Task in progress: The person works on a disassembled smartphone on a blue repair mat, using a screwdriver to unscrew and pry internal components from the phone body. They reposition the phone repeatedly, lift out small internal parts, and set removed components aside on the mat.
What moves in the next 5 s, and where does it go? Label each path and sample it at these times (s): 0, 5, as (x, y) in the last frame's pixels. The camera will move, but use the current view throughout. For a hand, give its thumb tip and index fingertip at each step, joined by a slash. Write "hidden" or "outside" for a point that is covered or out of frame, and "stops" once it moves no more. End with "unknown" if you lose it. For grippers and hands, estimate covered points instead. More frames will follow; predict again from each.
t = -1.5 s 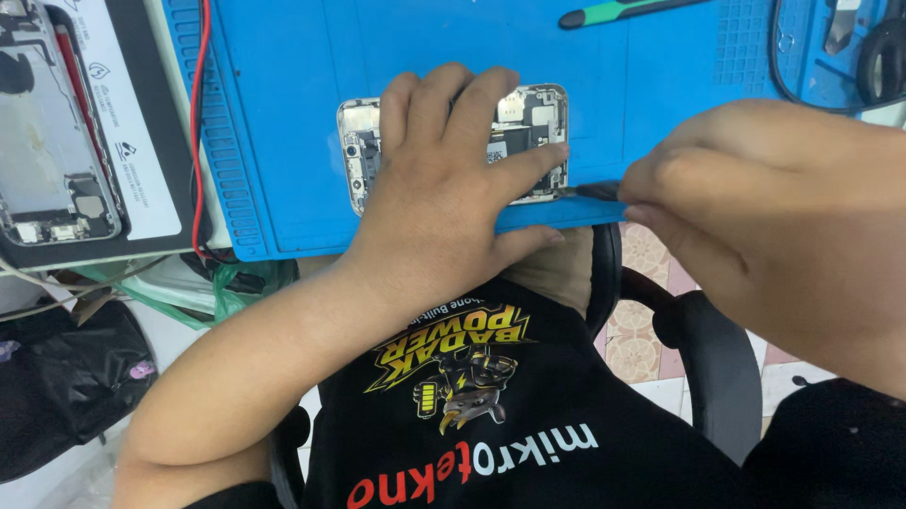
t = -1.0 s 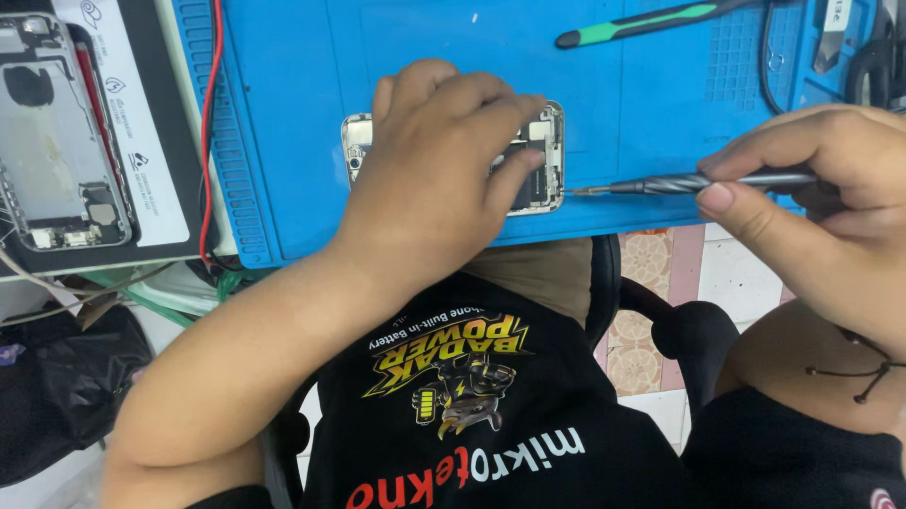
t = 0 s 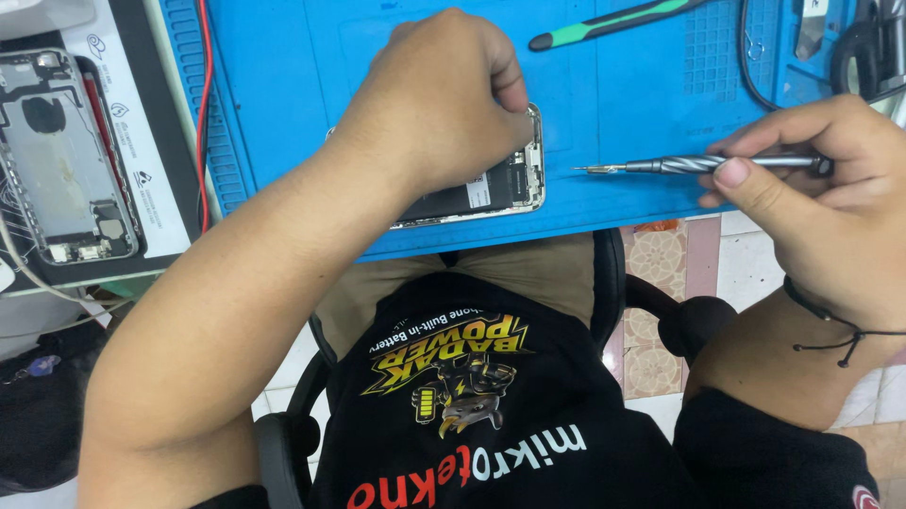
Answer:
left hand: (515, 121)/(507, 111) (453, 315)/(447, 341)

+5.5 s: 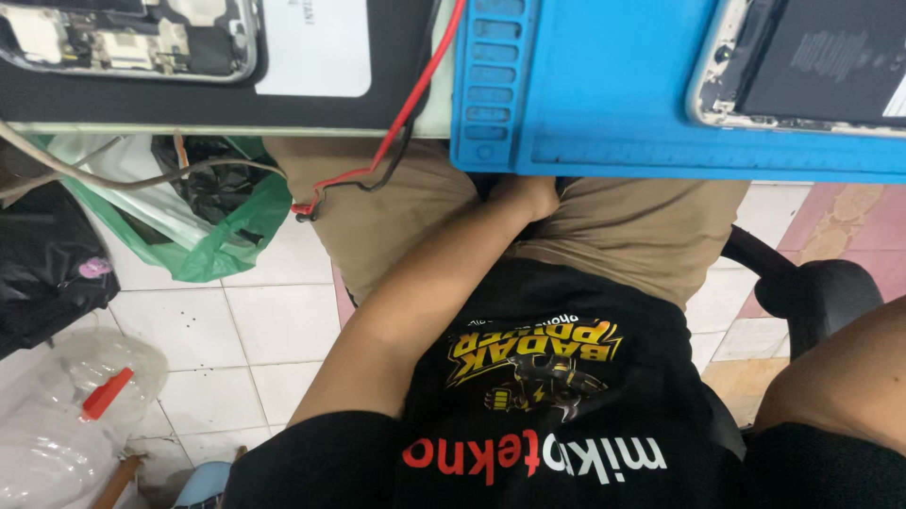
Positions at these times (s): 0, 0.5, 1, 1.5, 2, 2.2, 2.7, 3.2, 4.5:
opened smartphone with black battery: (828, 64) (828, 64) (828, 64) (828, 64) (828, 64) (828, 64) (833, 56) (845, 54) (826, 61)
left hand: (563, 182)/(560, 156) (552, 203)/(577, 163) (625, 190)/(605, 167) (702, 157)/(704, 114) (812, 349)/(839, 291) (868, 166)/outside (786, 187)/outside (796, 172)/outside (811, 162)/outside

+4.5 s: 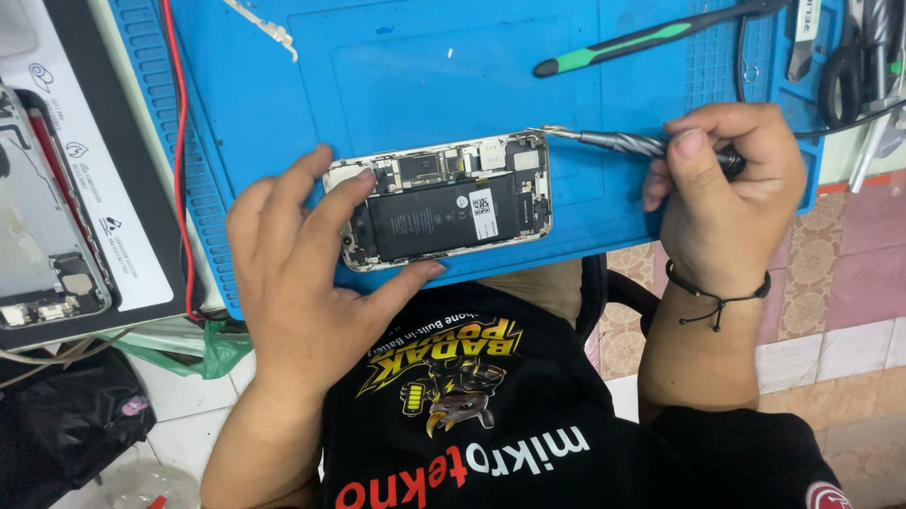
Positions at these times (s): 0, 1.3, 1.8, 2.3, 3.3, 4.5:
gray precision screwdriver: (640, 146) (603, 240) (610, 188) (593, 183) hidden (609, 206)
left hand: (426, 264)/(364, 182) (424, 271)/(368, 193) (426, 272)/(372, 200) (426, 272)/(371, 199) (425, 271)/(369, 203) (488, 274)/(446, 194)
right hand: (688, 136)/(691, 142) (629, 266)/(638, 234) (631, 215)/(649, 180) (611, 203)/(626, 177) (579, 216)/(535, 160) (642, 213)/(656, 187)

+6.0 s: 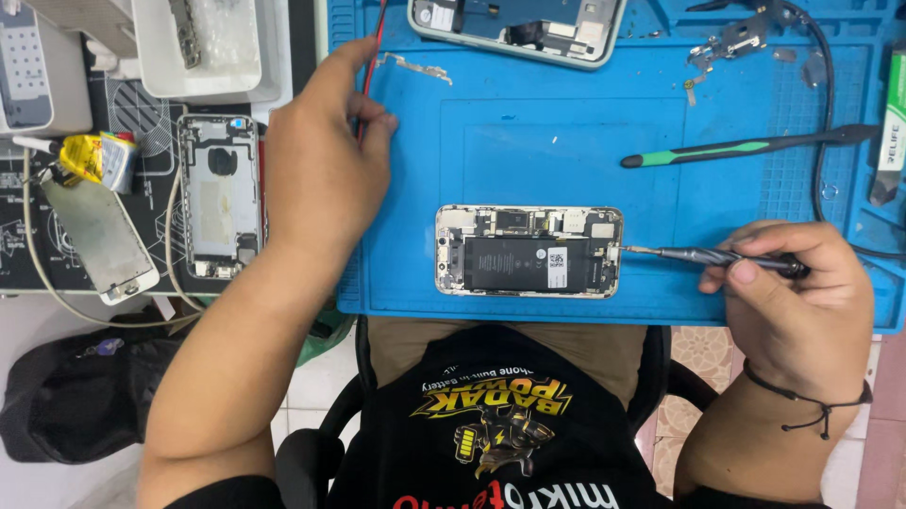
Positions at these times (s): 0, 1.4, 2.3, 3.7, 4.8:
gray precision screwdriver: (708, 257) (659, 212) (719, 224) (689, 262) (698, 230)
left hand: (384, 124)/(373, 43) (472, 272)/(443, 218) (501, 306)/(469, 199) unknown
right hand: (741, 269)/(758, 267) (688, 221)/(697, 206) (743, 245)/(762, 219) (719, 294)/(729, 259) (725, 254)/(739, 234)

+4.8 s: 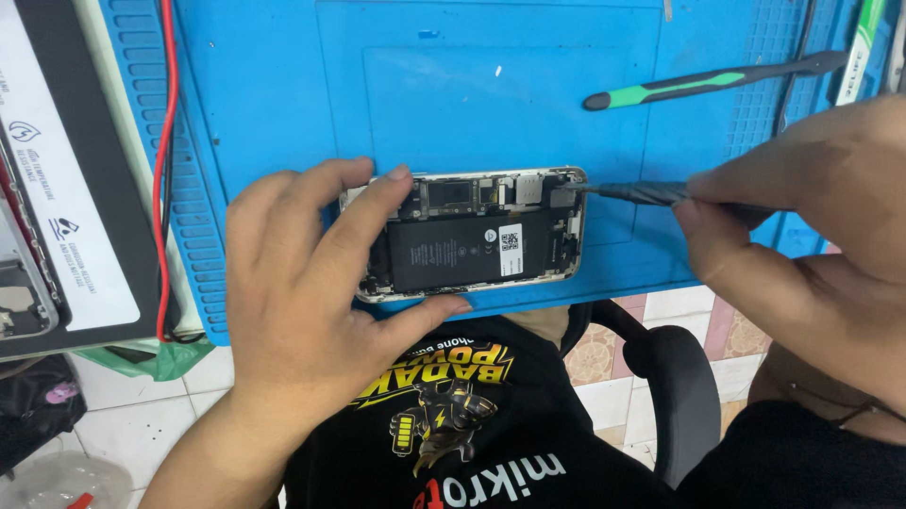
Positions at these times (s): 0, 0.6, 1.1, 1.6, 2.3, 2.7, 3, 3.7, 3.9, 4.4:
gray precision screwdriver: (662, 192) (645, 178) (637, 185) (631, 181) (619, 181) (611, 181) (629, 178) (669, 171) (695, 185) (637, 181)
opened smartphone with black battery: (463, 233) (464, 236) (466, 236) (469, 236) (471, 237) (471, 240) (473, 241) (480, 247) stops
left hand: (450, 305)/(398, 182) (453, 304)/(395, 185) (452, 302)/(395, 185) (455, 302)/(396, 182) (451, 304)/(394, 183) (454, 308)/(398, 187) (454, 308)/(398, 189) (440, 286)/(392, 193) (475, 282)/(446, 188) (318, 190)/(257, 112)
right hand: (695, 222)/(705, 195) (680, 202)/(682, 179) (663, 188)/(674, 169) (654, 185)/(674, 171) (628, 202)/(618, 122) (620, 213)/(627, 138) (620, 198)/(636, 147) (696, 195)/(713, 164) (710, 197)/(737, 160) (645, 195)/(678, 161)

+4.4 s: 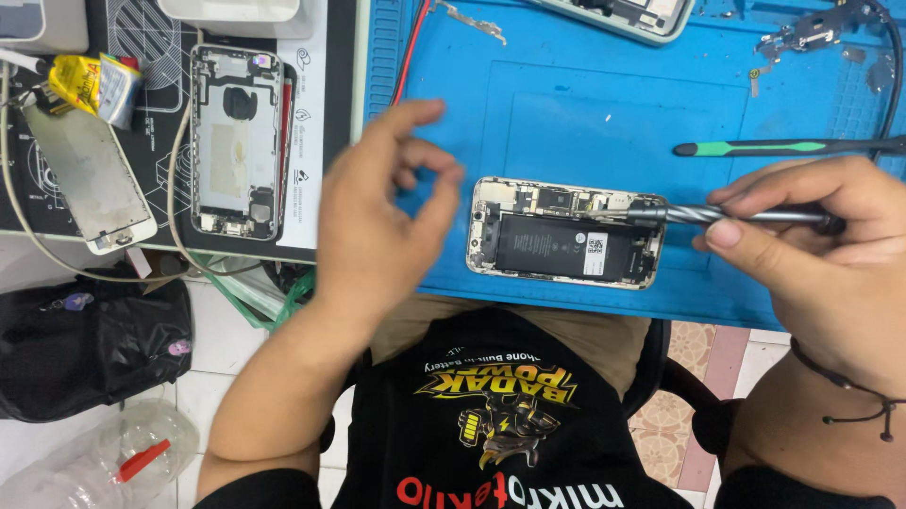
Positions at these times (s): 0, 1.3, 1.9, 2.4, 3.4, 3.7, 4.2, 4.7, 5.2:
gray precision screwdriver: (715, 215) (686, 192) (651, 194) (650, 190) (675, 184) (635, 194) (753, 229) (718, 220) (744, 227)
left hand: (454, 174)/(436, 110) (586, 322)/(610, 223) (603, 321)/(619, 211) (603, 322)/(618, 212) (597, 315)/(611, 212) (597, 315)/(615, 216) (564, 261)/(543, 152) (419, 139)/(374, 74) (400, 119)/(342, 7)
right hand: (722, 228)/(755, 201) (700, 189)/(717, 179) (680, 193)/(706, 181) (677, 189)/(703, 177) (659, 208)/(688, 172) (661, 211)/(687, 193) (780, 234)/(813, 206) (736, 235)/(763, 212) (773, 240)/(812, 229)

